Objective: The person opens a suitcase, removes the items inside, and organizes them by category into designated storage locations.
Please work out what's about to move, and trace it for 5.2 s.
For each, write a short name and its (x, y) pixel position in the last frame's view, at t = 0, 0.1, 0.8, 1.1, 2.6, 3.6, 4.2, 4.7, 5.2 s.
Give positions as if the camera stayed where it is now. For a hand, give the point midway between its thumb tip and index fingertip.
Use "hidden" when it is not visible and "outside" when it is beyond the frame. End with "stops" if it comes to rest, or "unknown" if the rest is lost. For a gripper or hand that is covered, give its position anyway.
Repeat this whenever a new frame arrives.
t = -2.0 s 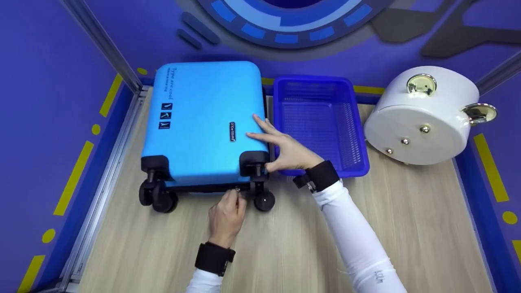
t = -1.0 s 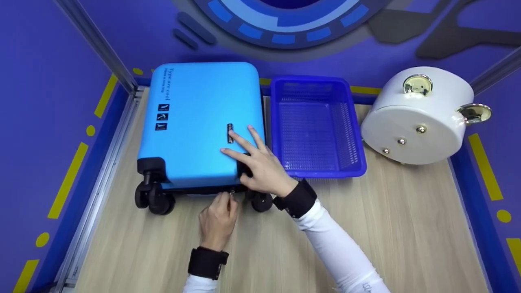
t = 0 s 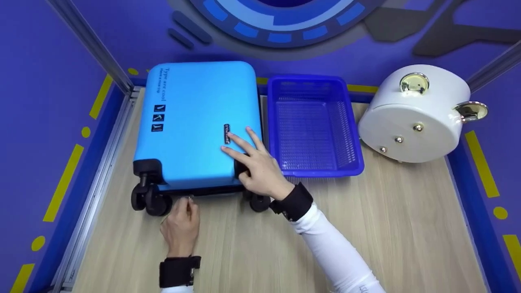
left hand: (194, 208) (191, 208) (171, 207) (165, 209) (141, 178) (140, 172) (231, 182) (208, 182) (195, 183)
right hand: (237, 161) (237, 161) (238, 162) (238, 162) (238, 163) (242, 168) (242, 190) (253, 188) (249, 183)

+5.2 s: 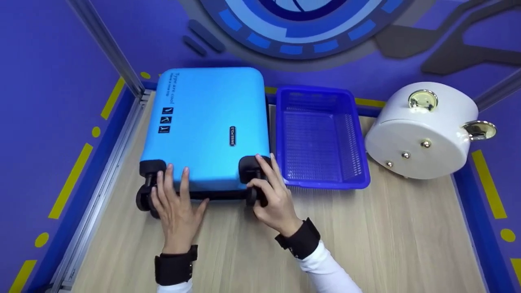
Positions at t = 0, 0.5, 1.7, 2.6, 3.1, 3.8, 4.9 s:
light blue hard-shell suitcase: (206, 131) (201, 128) (191, 126) (166, 133) (160, 134) stops
left hand: (202, 188) (189, 182) (154, 179) (132, 179) (127, 182) (108, 186) (151, 189)
right hand: (255, 191) (247, 187) (246, 200) stops

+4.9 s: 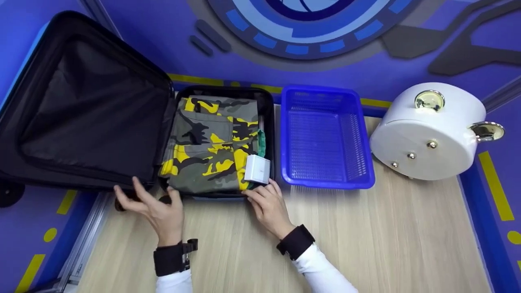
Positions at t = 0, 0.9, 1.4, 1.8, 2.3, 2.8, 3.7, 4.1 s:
gray and yellow camouflage garment: (212, 145) (212, 145) (216, 144) (217, 144) (217, 145) (216, 144) (214, 140) (209, 120)
left hand: (158, 186) (183, 152) (187, 152) (188, 149) (187, 148) (192, 151) (194, 149) (186, 138)
right hand: (250, 197) (246, 195) (250, 150) (249, 149) (251, 149) (251, 149) (239, 143) (242, 129)

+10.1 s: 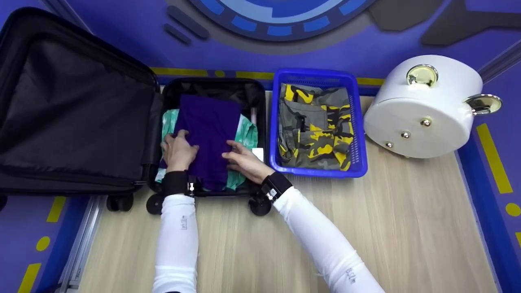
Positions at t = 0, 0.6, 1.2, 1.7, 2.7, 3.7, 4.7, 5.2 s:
folded dark purple garment: (206, 142) (207, 143) (216, 136) (282, 104) (318, 127) (316, 125) (316, 130) (316, 130)
left hand: (196, 141) (194, 144) (199, 125) (266, 115) (313, 148) (311, 155) (191, 135) (184, 139)
right hand: (228, 151) (227, 152) (243, 134) (312, 113) (332, 147) (322, 154) (245, 130) (246, 125)

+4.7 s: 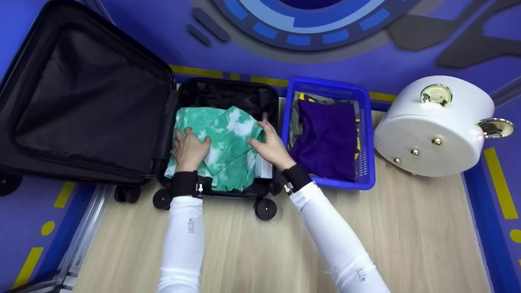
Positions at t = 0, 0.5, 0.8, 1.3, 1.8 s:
left hand: (203, 134) (195, 138) (194, 140) (202, 139) (203, 135)

